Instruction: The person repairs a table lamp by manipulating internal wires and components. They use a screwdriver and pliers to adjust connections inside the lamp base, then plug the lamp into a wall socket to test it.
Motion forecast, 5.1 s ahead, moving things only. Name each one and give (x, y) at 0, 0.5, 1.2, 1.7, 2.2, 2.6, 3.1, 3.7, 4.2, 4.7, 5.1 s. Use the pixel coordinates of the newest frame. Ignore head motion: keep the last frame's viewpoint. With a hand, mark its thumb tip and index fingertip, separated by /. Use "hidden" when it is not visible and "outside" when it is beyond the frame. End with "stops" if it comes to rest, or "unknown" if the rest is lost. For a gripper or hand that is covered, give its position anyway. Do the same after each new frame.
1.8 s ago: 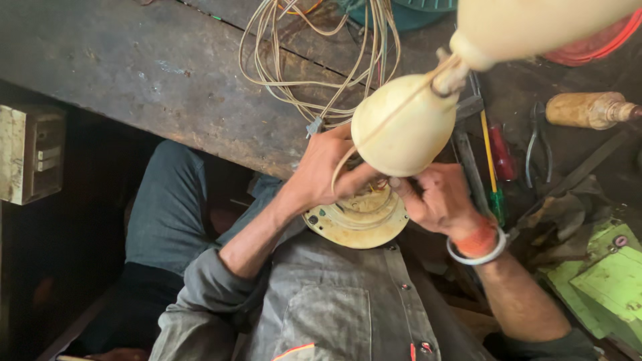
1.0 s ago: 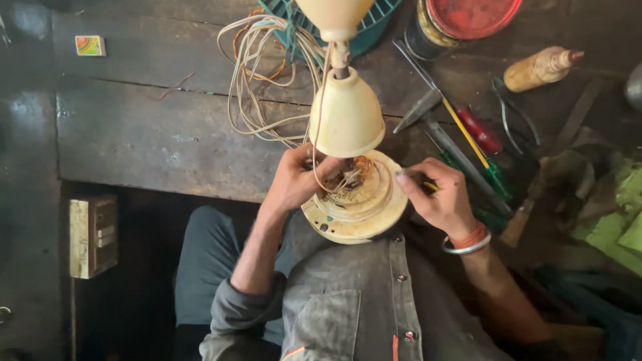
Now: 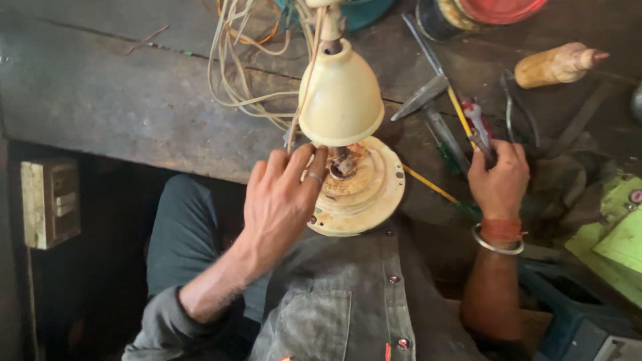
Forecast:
beige lamp cord: (295, 125) (309, 153) (308, 157) (311, 155) (301, 149) (257, 137) (274, 145) (289, 156) (292, 161) (303, 176) (304, 176)
yellow screwdriver with bright green handle: (462, 118) (462, 118) (462, 118) (462, 118) (462, 118) (462, 118) (466, 138) (471, 154) (537, 257) (404, 223) (412, 225)
small steel wrench: (478, 128) (445, 125) stops
left hand: (309, 185)/(322, 150) (347, 207)/(342, 195) (350, 209)/(344, 196) (349, 210)/(342, 199) (345, 196)/(338, 187) (278, 176)/(273, 174) (296, 188)/(293, 178) (318, 190)/(316, 176) (332, 202)/(327, 187) (333, 211)/(329, 196) (334, 215)/(330, 199)
right hand: (479, 147)/(489, 140) (402, 204)/(403, 183) (383, 194)/(372, 194) (390, 198)/(388, 185) (376, 195)/(377, 194) (457, 176)/(462, 170) (478, 176)/(488, 169) (487, 198)/(493, 187) (508, 216)/(521, 200) (355, 200)/(352, 189) (357, 199)/(360, 191)

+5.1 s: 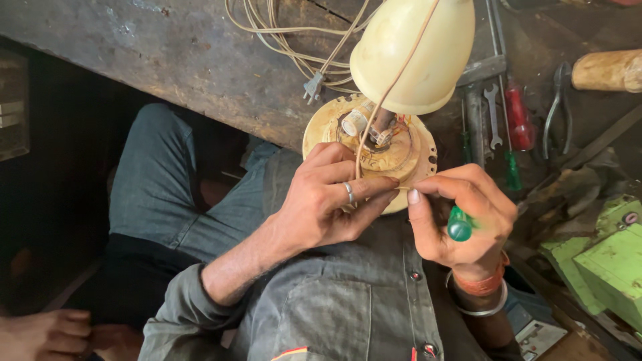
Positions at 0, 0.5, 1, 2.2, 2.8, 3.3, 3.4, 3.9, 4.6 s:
beige lamp cord: (361, 145) (319, 115) (388, 95) (378, 114) (384, 115) (407, 102) (411, 98) (390, 107) (393, 118)
yellow screwdriver with bright green handle: (459, 225) (521, 154) (501, 143) stops
small dark-handled cutting pliers: (558, 108) (558, 108) (573, 110) (467, 203) (529, 180) (608, 158) (609, 159) (616, 164) (639, 181)
large steel pliers: hidden hidden hidden hidden hidden hidden hidden (596, 145) (484, 202)
left hand: (386, 199)/(393, 182) (358, 179)/(362, 163) (404, 196)/(426, 178) (440, 204)/(454, 182) (426, 195)/(457, 166) (395, 166)/(407, 157) (406, 175)/(414, 172) (408, 193)/(420, 186) (453, 218)/(461, 199)
right hand: (416, 186)/(427, 180) (501, 146)/(518, 132) (552, 137)/(565, 127) (466, 237)/(458, 190) (487, 212)/(477, 202) (578, 171)/(597, 168) (563, 161)/(580, 152) (577, 143)/(588, 137) (491, 209)/(490, 173)

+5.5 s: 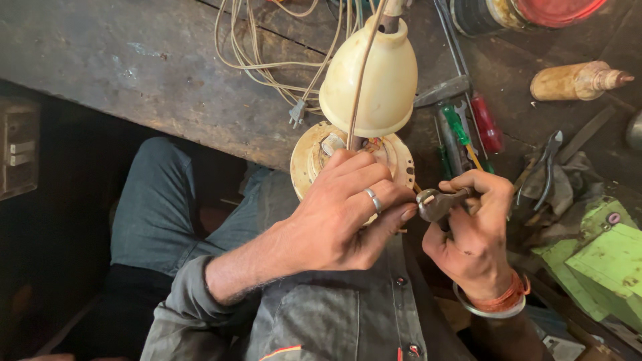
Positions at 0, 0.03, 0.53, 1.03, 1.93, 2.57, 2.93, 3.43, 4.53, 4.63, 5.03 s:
beige lamp cord: (351, 132) (351, 133) (343, 127) (361, 134) (358, 134) (357, 136) (356, 138) (345, 118) (349, 123) stops
large steel pliers: (441, 204) (441, 204) (482, 204) (477, 198) (440, 222) (443, 205) (439, 212) (537, 211) hidden hidden hidden
left hand: (409, 216)/(410, 199) (410, 216)/(410, 200) (393, 230)/(363, 224) (398, 228)/(385, 215) (405, 215)/(409, 184) (408, 210)/(405, 183) (415, 237)/(402, 205) (399, 163)/(357, 177) (400, 215)/(402, 194) (398, 218)/(397, 198) (386, 219)/(392, 196)
right hand: (441, 210)/(433, 195) (440, 210)/(431, 195) (437, 243)/(446, 242) (435, 223)/(425, 197) (441, 254)/(418, 214) (442, 232)/(438, 208) (439, 227)/(431, 209) (462, 227)/(475, 231) (425, 206)/(425, 200) (424, 204)/(429, 200) (423, 204)/(444, 187)

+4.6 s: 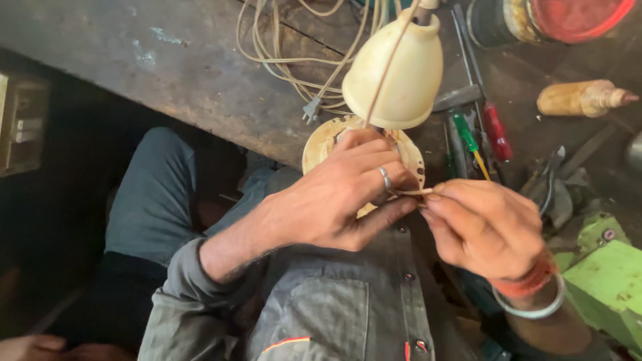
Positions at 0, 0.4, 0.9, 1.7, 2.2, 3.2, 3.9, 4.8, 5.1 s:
left hand: (406, 212)/(407, 192) (394, 213)/(402, 190) (388, 212)/(397, 189) (396, 212)/(399, 193) (396, 221)/(410, 198) (393, 212)/(380, 203) (383, 222)/(378, 210) (388, 228)/(386, 217) (388, 229)/(392, 210)
right hand: (431, 201)/(438, 196) (428, 202)/(451, 186) (412, 235)/(409, 221) (431, 215)/(461, 191) (413, 231)/(436, 196) (433, 200)/(464, 198) (413, 213)/(419, 215) (411, 221)/(437, 231) (437, 203)/(424, 182)

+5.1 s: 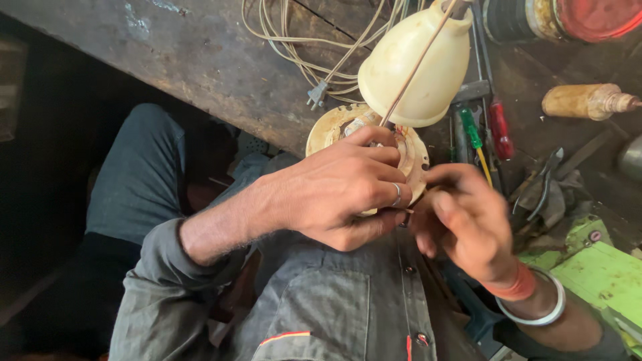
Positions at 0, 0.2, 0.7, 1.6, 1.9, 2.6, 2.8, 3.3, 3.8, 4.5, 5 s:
left hand: (396, 227)/(402, 208) (391, 226)/(385, 213) (392, 223)/(384, 208) (389, 221)/(389, 208) (388, 224)/(396, 210) (386, 224)/(391, 209) (388, 223)/(386, 209) (385, 221)/(390, 205) (387, 223)/(394, 208) (389, 225)/(388, 208) (391, 222)/(397, 207)
right hand: (444, 203)/(431, 180) (425, 216)/(455, 232) (423, 218)/(439, 185) (414, 208)/(453, 203) (422, 205)/(431, 196) (421, 208)/(456, 171) (436, 204)/(438, 175) (421, 213)/(433, 181) (416, 204)/(442, 202) (411, 210)/(449, 207) (424, 217)/(452, 193)

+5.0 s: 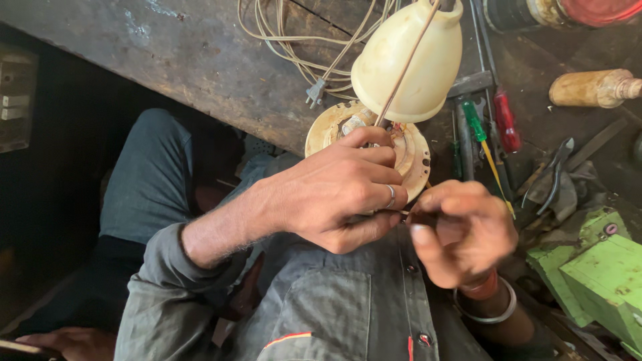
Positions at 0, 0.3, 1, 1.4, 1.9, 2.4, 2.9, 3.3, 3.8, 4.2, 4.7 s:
beige lamp cord: (381, 115) (383, 115) (378, 114) (379, 115) (379, 112) (383, 113) (385, 113) (378, 112) (367, 110) (341, 97) (335, 96)
left hand: (388, 228)/(395, 211) (388, 230)/(387, 215) (380, 227)/(372, 213) (387, 225)/(388, 206) (399, 212)/(397, 195) (406, 215)/(402, 199) (405, 216)/(398, 200) (398, 211)/(401, 194) (390, 203)/(380, 186) (364, 176)/(369, 159) (359, 159)/(357, 137)
right hand: (423, 221)/(451, 197) (430, 219)/(414, 210) (414, 206)/(402, 208) (437, 205)/(415, 179) (407, 217)/(412, 210) (409, 206)/(428, 207) (440, 215)/(418, 204) (424, 225)/(412, 210) (420, 201)/(407, 196) (452, 164)/(445, 158) (486, 162)/(488, 158)

